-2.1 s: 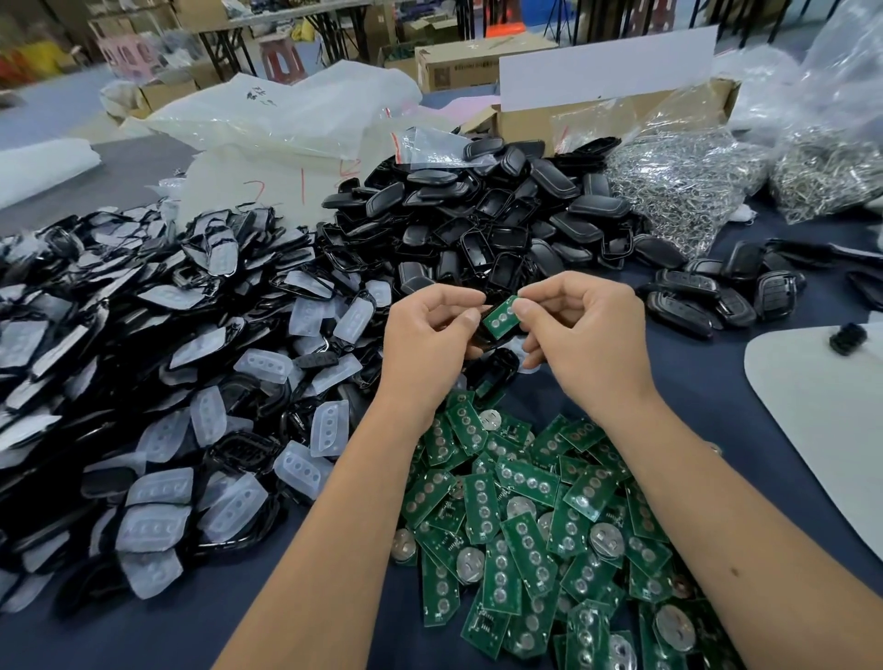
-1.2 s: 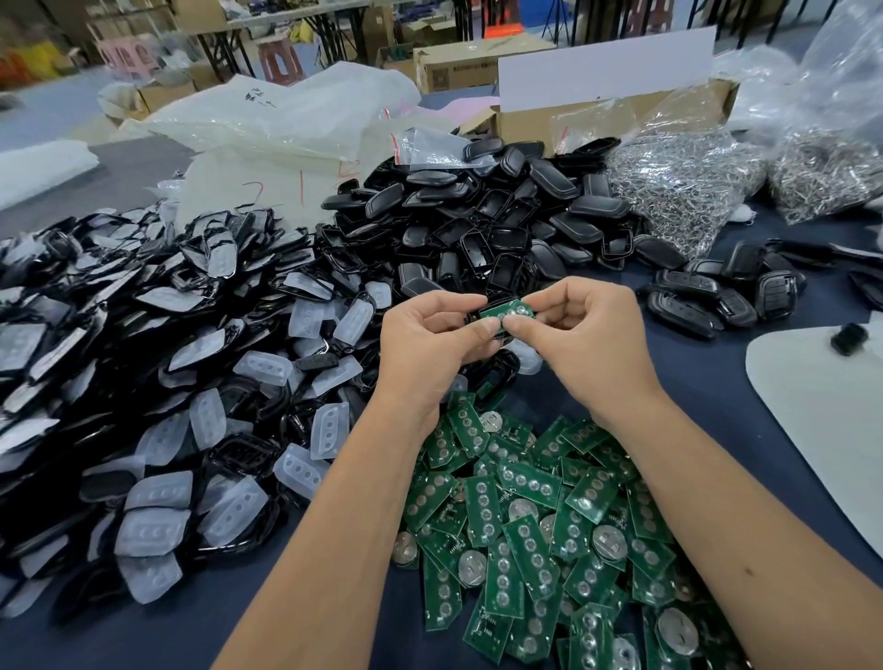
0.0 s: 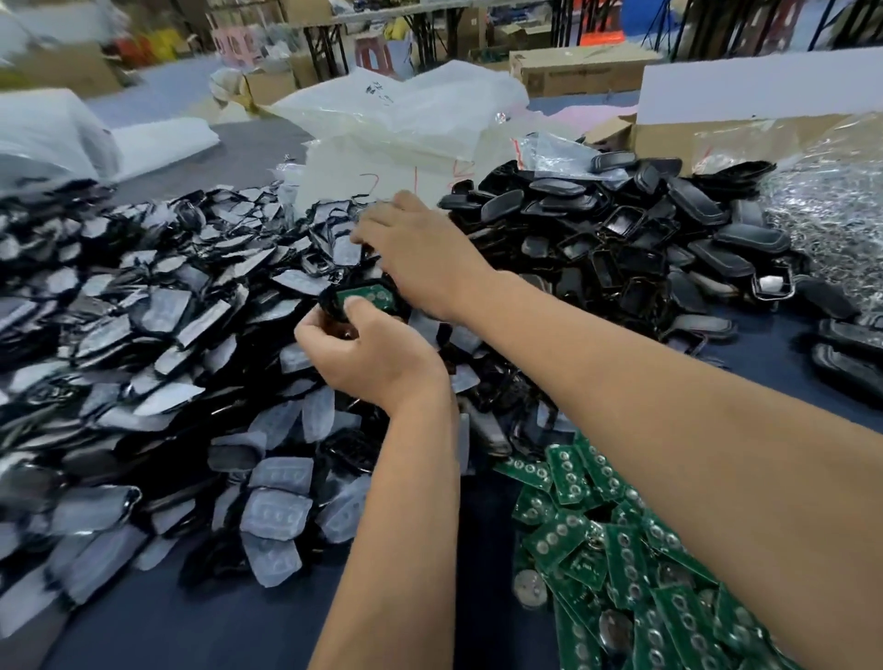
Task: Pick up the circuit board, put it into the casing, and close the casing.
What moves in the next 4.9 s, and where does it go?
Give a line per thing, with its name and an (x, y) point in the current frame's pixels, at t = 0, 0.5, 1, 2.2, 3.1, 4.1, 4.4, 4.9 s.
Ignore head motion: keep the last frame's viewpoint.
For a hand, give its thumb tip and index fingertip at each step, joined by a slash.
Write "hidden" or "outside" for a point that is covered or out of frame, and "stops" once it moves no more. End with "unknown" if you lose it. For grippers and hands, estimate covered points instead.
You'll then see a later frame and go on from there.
green circuit board: (366, 298) (362, 296) (622, 368) (652, 388) (656, 384) (596, 335) (595, 336) (636, 323)
black casing base: (359, 300) (358, 297) (625, 371) (650, 397) (657, 393) (597, 339) (597, 339) (635, 327)
black casing cover with button pad: hidden (356, 250) (678, 297) (665, 330) (684, 316) (656, 347) stops
left hand: (346, 305)/(338, 304) (346, 303)/(342, 299) (626, 346)/(624, 321) (652, 349)/(641, 338) (654, 349)/(655, 351) (591, 336)/(581, 325) (591, 346)/(581, 324) (625, 338)/(622, 338)
right hand: (390, 246)/(353, 227) (371, 241)/(358, 242) (684, 290)/(664, 307) (679, 332)/(691, 307) (667, 321)/(686, 309) (680, 340)/(652, 322) (679, 339)/(651, 321) (672, 338)/(663, 327)

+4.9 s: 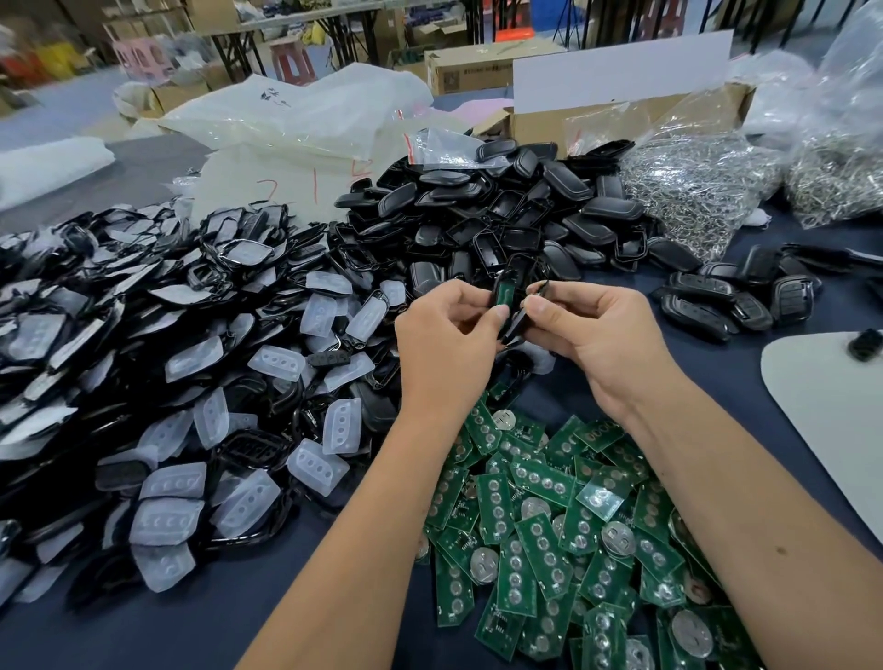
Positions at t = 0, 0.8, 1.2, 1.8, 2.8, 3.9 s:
black casing base: (505, 297) (525, 309) (525, 320) (521, 311) (503, 303) (535, 294)
black casing cover with button pad: (523, 312) (530, 302) (529, 313) (524, 306) (501, 296) (534, 287)
left hand: (499, 308)/(494, 308) (522, 331)/(527, 310) (517, 340)/(519, 318) (519, 339)/(508, 301) (523, 326)/(503, 304) (526, 300)/(502, 302)
right hand: (528, 302)/(526, 293) (519, 299)/(540, 305) (526, 318)/(526, 301) (513, 326)/(522, 300) (531, 285)/(543, 325) (553, 271)/(552, 293)

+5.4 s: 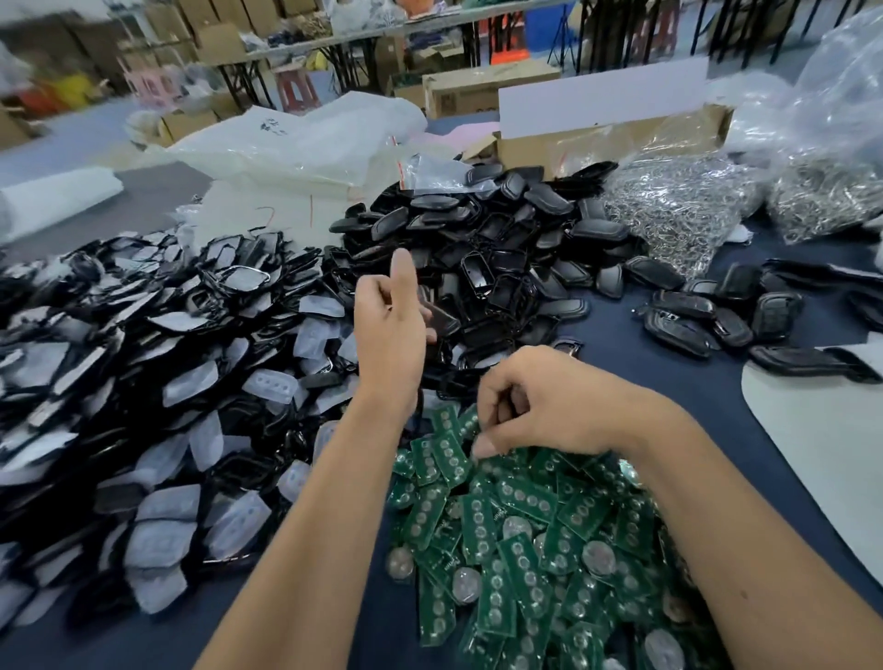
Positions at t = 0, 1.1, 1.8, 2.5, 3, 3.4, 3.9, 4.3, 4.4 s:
green circuit board: (470, 423) (507, 319) (496, 333) (492, 337) (469, 308) (284, 304) (222, 328) (253, 310) (337, 299)
black casing base: (436, 316) (489, 334) (491, 339) (489, 333) (468, 305) (277, 302) (217, 329) (246, 308) (332, 295)
black casing cover with button pad: hidden hidden hidden hidden hidden hidden hidden (288, 236) (371, 212)
left hand: (407, 254)/(406, 293) (462, 337)/(479, 322) (476, 340)/(483, 324) (482, 344)/(481, 325) (459, 317)/(441, 308) (262, 305)/(258, 305) (204, 338)/(199, 337) (226, 314)/(221, 313) (316, 289)/(313, 284)
right hand: (471, 451)/(492, 435) (502, 309)/(528, 313) (490, 320)/(518, 330) (490, 331)/(525, 331) (479, 313)/(488, 318) (328, 266)/(342, 285) (236, 292)/(255, 276) (309, 232)/(324, 258) (382, 217)/(374, 234)

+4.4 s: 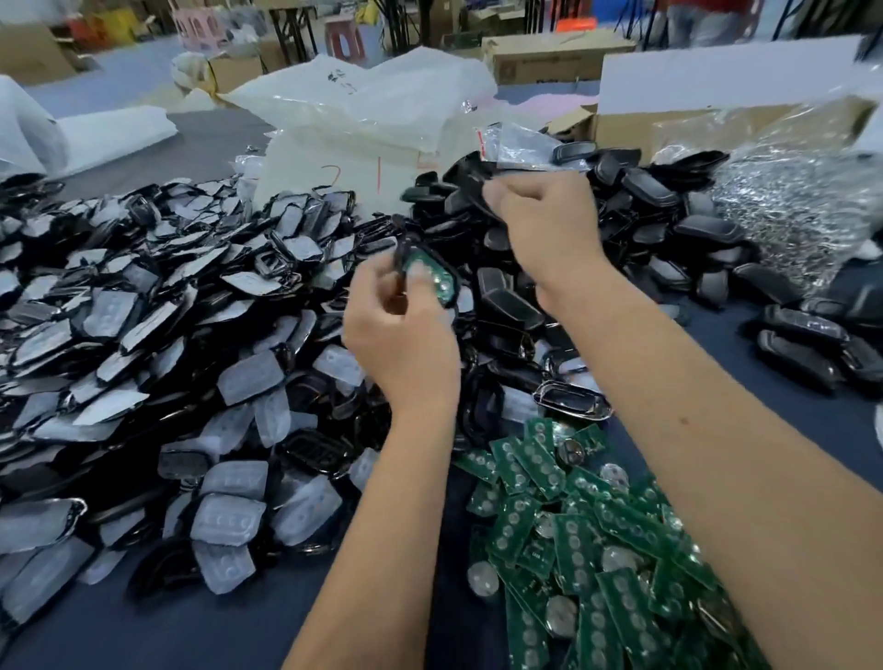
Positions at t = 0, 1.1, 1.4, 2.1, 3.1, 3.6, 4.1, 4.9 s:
green circuit board: (430, 278) (596, 369) (600, 370) (604, 368) (593, 353) (554, 327) (559, 327) hidden
black casing base: (426, 272) (594, 377) (598, 377) (602, 377) (590, 352) (555, 330) (560, 330) (619, 338)
black casing cover with button pad: (476, 184) (620, 309) (627, 309) (625, 309) (674, 296) (612, 331) (610, 339) (628, 331)
left hand: (409, 264)/(408, 259) (591, 328)/(599, 328) (594, 322)/(606, 331) (592, 322)/(603, 333) (601, 361)/(600, 346) (553, 327)/(542, 315) (557, 335)/(555, 306) (630, 356)/(635, 325)
right hand: (487, 191)/(474, 209) (634, 316)/(641, 293) (652, 319)/(647, 291) (650, 317)/(643, 283) (690, 281)/(677, 268) (635, 328)/(612, 301) (629, 330)/(608, 314) (632, 308)/(631, 313)

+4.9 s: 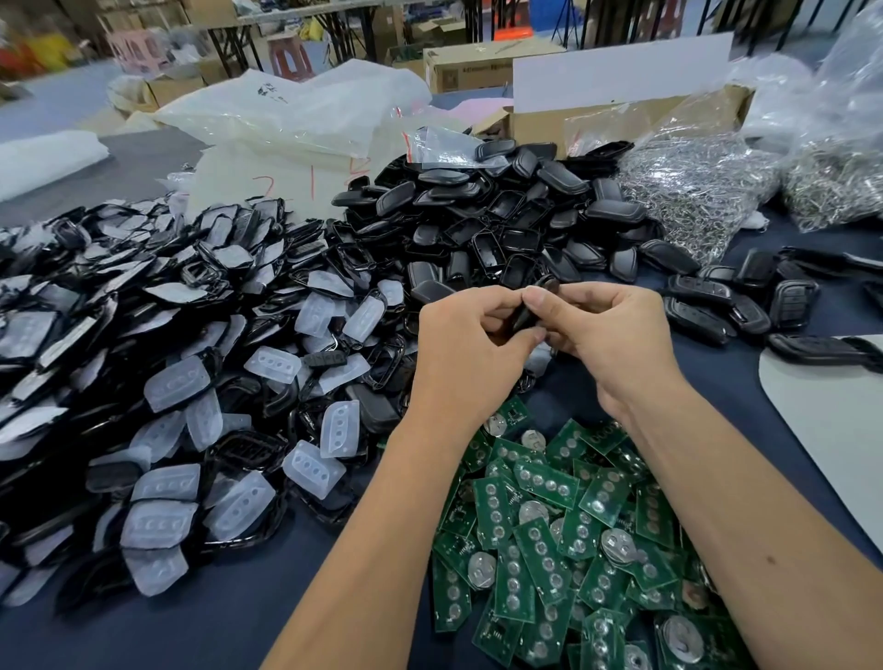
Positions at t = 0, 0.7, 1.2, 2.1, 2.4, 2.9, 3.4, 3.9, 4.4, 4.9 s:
black casing base: (524, 314) (515, 323) (507, 330) (506, 327) (511, 318) (515, 309) (523, 323) (523, 328) (508, 305) (498, 307)
black casing cover with button pad: (531, 307) (515, 316) (507, 323) (506, 321) (511, 313) (515, 304) (523, 317) (523, 322) (506, 301) (498, 301)
left hand: (536, 329)/(537, 300) (491, 308)/(500, 308) (470, 294)/(497, 311) (487, 319)/(493, 311) (493, 318)/(491, 304) (500, 314)/(497, 301) (495, 330)/(500, 313) (503, 340)/(497, 308) (503, 323)/(485, 289) (506, 325)/(495, 312)
right hand: (528, 284)/(534, 291) (511, 341)/(512, 284) (511, 343)/(510, 299) (520, 313)/(513, 300) (528, 314)/(519, 299) (525, 317)/(523, 295) (512, 332)/(518, 313) (511, 338)/(513, 299) (534, 282)/(524, 280) (523, 296)/(525, 328)

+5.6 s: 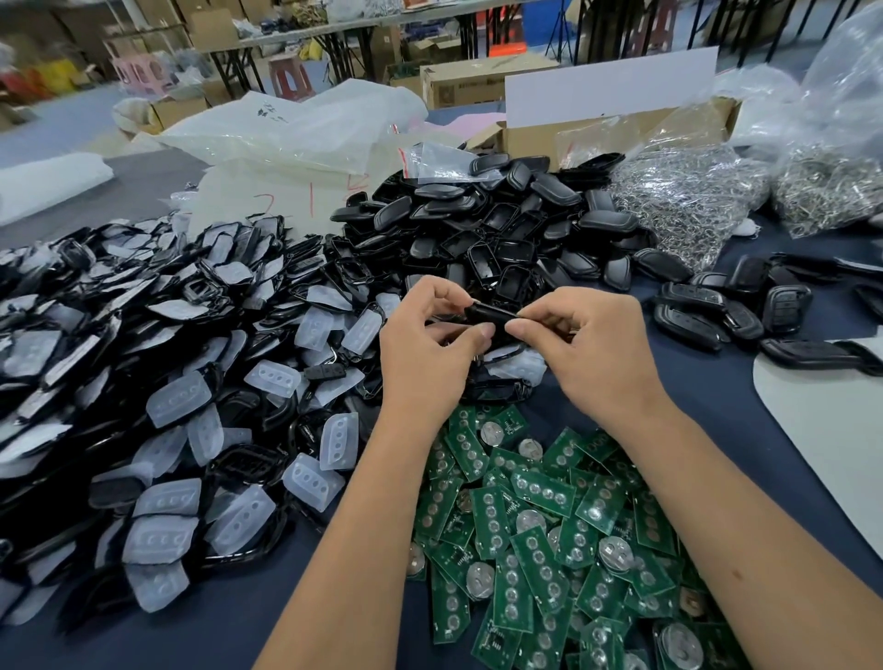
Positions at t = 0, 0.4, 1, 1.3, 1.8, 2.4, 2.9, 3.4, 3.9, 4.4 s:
black casing base: (491, 318) (524, 312) (676, 268) (694, 281) (724, 303) stops
black casing cover with button pad: (493, 312) (523, 306) (676, 262) (694, 274) (726, 296) stops
black casing base: hidden hidden hidden hidden (475, 247) (412, 294) (451, 315) (462, 321) (487, 326) (499, 330)
left hand: (484, 331)/(467, 311) (515, 320)/(493, 313) (634, 300)/(655, 275) (525, 284)/(529, 265) (472, 255)/(465, 262) (411, 306)/(401, 292) (438, 316)/(439, 308) (442, 320)/(451, 311) (460, 327)/(475, 315) (469, 329)/(493, 318)
right hand: (511, 324)/(511, 325) (542, 285)/(531, 302) (714, 286)/(777, 271) (654, 281)/(643, 266) (488, 409)/(499, 386) (507, 319)/(532, 310) (466, 407)/(505, 399) (485, 412)/(498, 389) (521, 323)/(522, 313) (517, 310)/(528, 310)

